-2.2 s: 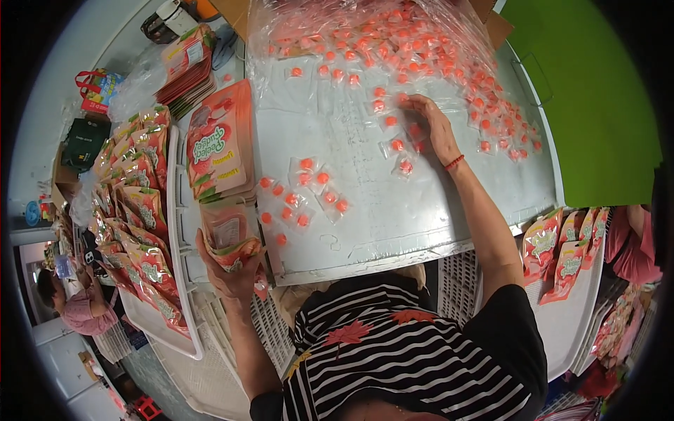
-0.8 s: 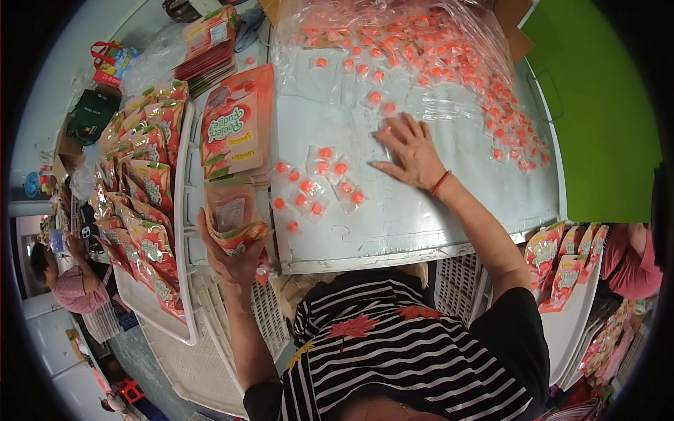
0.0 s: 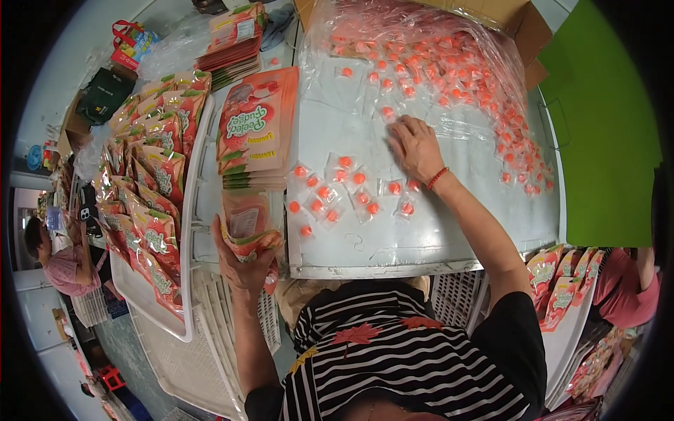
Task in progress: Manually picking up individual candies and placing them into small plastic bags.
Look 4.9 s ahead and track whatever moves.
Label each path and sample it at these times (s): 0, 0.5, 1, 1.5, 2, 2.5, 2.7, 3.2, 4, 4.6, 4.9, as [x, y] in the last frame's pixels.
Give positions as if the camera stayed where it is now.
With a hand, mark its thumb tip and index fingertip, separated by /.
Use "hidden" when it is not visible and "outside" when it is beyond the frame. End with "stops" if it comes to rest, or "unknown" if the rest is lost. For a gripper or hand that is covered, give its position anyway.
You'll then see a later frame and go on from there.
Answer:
pink Peeled Fudge pouch: [250, 229] [250, 229] [258, 220] [244, 231] [245, 229] [258, 228] [260, 229] [259, 230] [259, 224] stops
wrapped orange candy: [388, 112] [392, 120] [357, 147] [359, 97] [422, 136] [410, 171] [398, 185] [368, 185] hidden hidden hidden
wrapped orange candy: hidden hidden hidden hidden hidden hidden hidden hidden hidden [443, 100] [425, 93]
left hand: [275, 246]/[213, 216] [276, 246]/[215, 216] [279, 239]/[219, 215] [273, 246]/[210, 223] [276, 243]/[209, 216] [290, 249]/[222, 215] [293, 249]/[223, 216] [283, 250]/[219, 222] [281, 247]/[225, 219] [285, 237]/[221, 202] [286, 239]/[224, 203]
right hand: [394, 138]/[397, 122] [401, 125]/[401, 120] [357, 150]/[354, 164] [369, 117]/[358, 131] [427, 110]/[413, 117] [409, 180]/[401, 153] [401, 200]/[392, 176] [364, 202]/[351, 181] [260, 121]/[264, 125] [430, 124]/[429, 122] [429, 95]/[425, 86]

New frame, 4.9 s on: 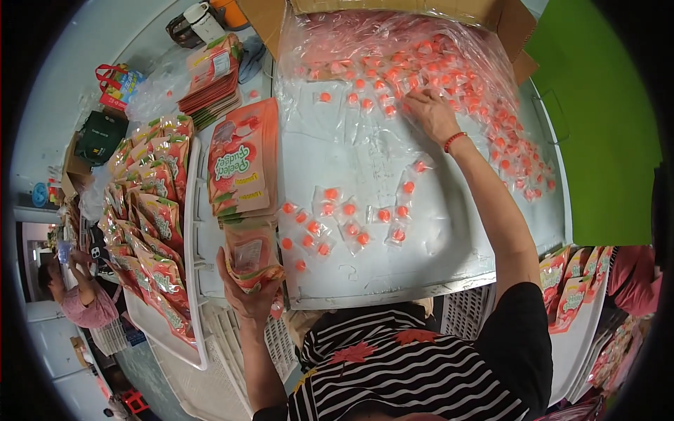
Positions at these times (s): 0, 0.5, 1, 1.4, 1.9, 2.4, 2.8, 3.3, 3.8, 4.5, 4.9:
pink Peeled Fudge pouch: [252, 260] [256, 255] [245, 266] [233, 267] [238, 272] [256, 264] [246, 264] [221, 276] stops
wrapped orange candy: [409, 107] [374, 136] [253, 192] [174, 141] hidden hidden hidden hidden hidden hidden hidden
handful of wrapped orange candies: [345, 216] [345, 216] [345, 216] [345, 216] [345, 216] [345, 216] [345, 216] [348, 217] [374, 192] [375, 188] [377, 197]
left hand: [282, 275]/[218, 249] [286, 272]/[221, 246] [276, 283]/[214, 267] [260, 281]/[198, 270] [268, 288]/[210, 267] [288, 284]/[223, 258] [276, 283]/[216, 260] [259, 288]/[211, 278] [248, 290]/[218, 288] [256, 288]/[228, 280] [253, 281]/[231, 282]
right hand: [413, 108]/[409, 99] [379, 140]/[366, 138] [265, 203]/[249, 194] [172, 140]/[183, 147] [295, 198]/[294, 195] [403, 111]/[397, 103] [430, 164]/[425, 156] [350, 242]/[345, 217] [360, 212]/[351, 191] [369, 235]/[357, 222] [387, 261]/[385, 248]

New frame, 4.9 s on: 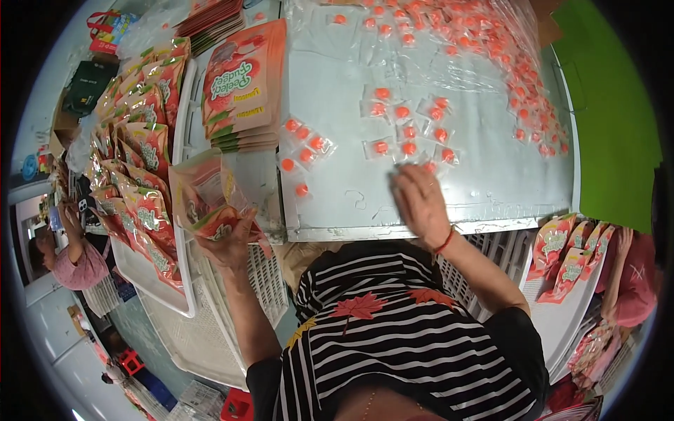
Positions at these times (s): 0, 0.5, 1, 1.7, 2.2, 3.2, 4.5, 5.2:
pink Peeled Fudge pouch: [209, 200] [210, 201] [212, 198] [223, 187] [222, 189] [242, 186] [278, 156] [288, 143]
handful of wrapped orange candies: [302, 151] [302, 151] [302, 151] [302, 151] [302, 151] [302, 151] [337, 115] [313, 120]
handful of wrapped orange candies: [392, 121] [392, 118] [386, 109] [378, 131] [378, 131] [371, 127] [396, 119] [396, 119]
left hand: [247, 208]/[222, 208] [252, 210]/[215, 208] [249, 207]/[215, 206] [262, 203]/[217, 192] [260, 202]/[216, 192] [267, 204]/[227, 186] [302, 179]/[254, 135] [315, 161]/[274, 117]
right hand: [397, 192]/[397, 176] [420, 148]/[417, 129] [374, 121]/[383, 95] [429, 126]/[432, 94] [407, 54]/[405, 40] [379, 145]/[380, 108] [325, 109]/[329, 104] [312, 98]/[309, 97]

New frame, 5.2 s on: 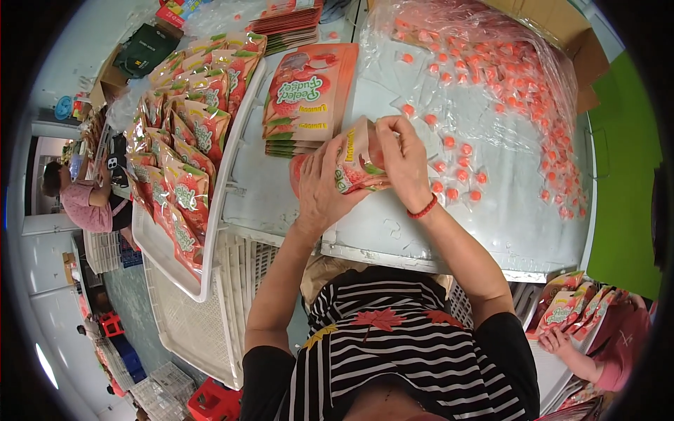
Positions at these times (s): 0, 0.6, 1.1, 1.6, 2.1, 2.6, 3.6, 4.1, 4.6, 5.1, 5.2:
pink Peeled Fudge pouch: [345, 163] [318, 164] [350, 163] [368, 157] [360, 154] [318, 161] [326, 182] [360, 157] [362, 158] [338, 140] [339, 141]
handful of wrapped orange candies: [451, 168] [453, 173] [446, 149] [408, 142] [385, 142] hidden hidden hidden hidden hidden hidden
small bunch of wrapped orange candies: [478, 186] [478, 186] [478, 186] [478, 186] [478, 186] [482, 190] [413, 133] [406, 157] [378, 131] hidden hidden
left hand: [365, 185]/[340, 137] [348, 189]/[283, 145] [367, 193]/[317, 144] [379, 185]/[354, 135] [380, 180]/[346, 130] [346, 192]/[288, 149] [351, 212]/[288, 165] [373, 188]/[323, 138] [383, 183]/[340, 136] [387, 172]/[312, 129] [390, 175]/[305, 127]
right hand: [379, 129]/[376, 127] [411, 186]/[432, 150] [431, 146]/[441, 142] [404, 126]/[409, 138] [378, 143]/[376, 137] [464, 211]/[490, 175] [392, 155]/[400, 108] [393, 157]/[399, 153] [375, 101]/[378, 120] [336, 159]/[352, 133] [340, 171]/[351, 151]

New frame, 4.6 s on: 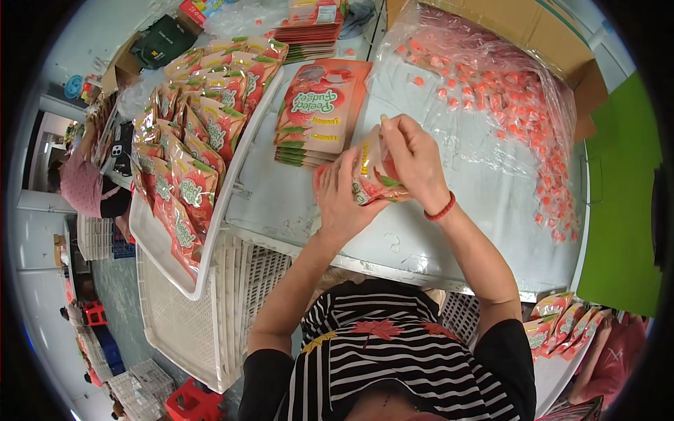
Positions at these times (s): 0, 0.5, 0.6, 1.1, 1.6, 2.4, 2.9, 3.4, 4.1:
pink Peeled Fudge pouch: [371, 172] [352, 152] [353, 153] [358, 215] [340, 210] [352, 218] [345, 224] [275, 223] [118, 240]
left hand: [388, 198]/[353, 149] [394, 187]/[328, 140] [397, 189]/[321, 137] [340, 203]/[354, 173] [325, 182]/[334, 173] [321, 187]/[327, 174] [315, 190]/[320, 193] [229, 194]/[236, 206] [167, 235]/[133, 233]
right hand: [391, 119]/[390, 137] [353, 169]/[370, 145] [354, 180]/[367, 163] [376, 215]/[391, 194] [371, 226]/[384, 203] [383, 187]/[398, 179] [368, 206]/[381, 194] [307, 216]/[306, 207] [143, 246]/[145, 238]

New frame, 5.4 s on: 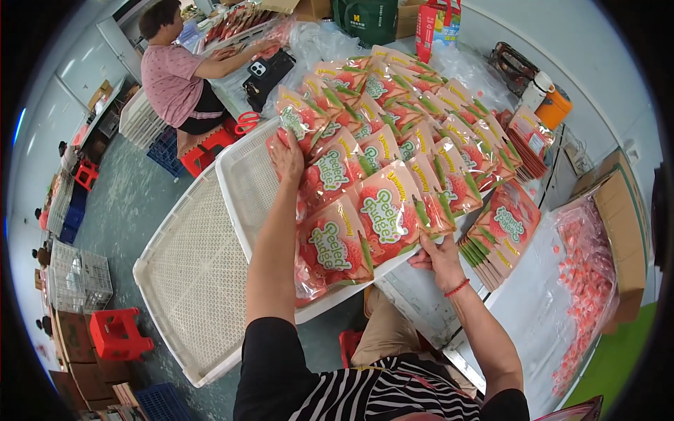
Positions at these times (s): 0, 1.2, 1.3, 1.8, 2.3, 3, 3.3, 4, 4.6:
pink Peeled Fudge pouch: [385, 214] [385, 214] [385, 214] [385, 214] [403, 197] stops
filled Peeled Fudge pouch: [330, 250] [314, 219] [308, 202] [305, 188] [341, 178] [330, 176] [332, 176] [352, 191] [352, 191]
white plastic tray of pouches: [358, 174] [360, 176] [360, 176] [360, 176] [360, 176] [363, 164] [366, 163] [379, 168] [379, 168]
left hand: [288, 132]/[274, 134] [321, 253]/[291, 198] [319, 232]/[288, 184] [279, 177]/[267, 161] [321, 168]/[306, 151] [311, 167]/[292, 154] [309, 161]/[284, 153] [308, 153]/[283, 147] [490, 244]/[501, 236]
right hand: [422, 234]/[431, 228] [429, 255]/[440, 240] [429, 259]/[439, 243] [328, 281]/[323, 262] [365, 248]/[360, 232] [427, 229]/[440, 218] [427, 223]/[437, 213] [433, 278]/[443, 258] [470, 324]/[473, 315]

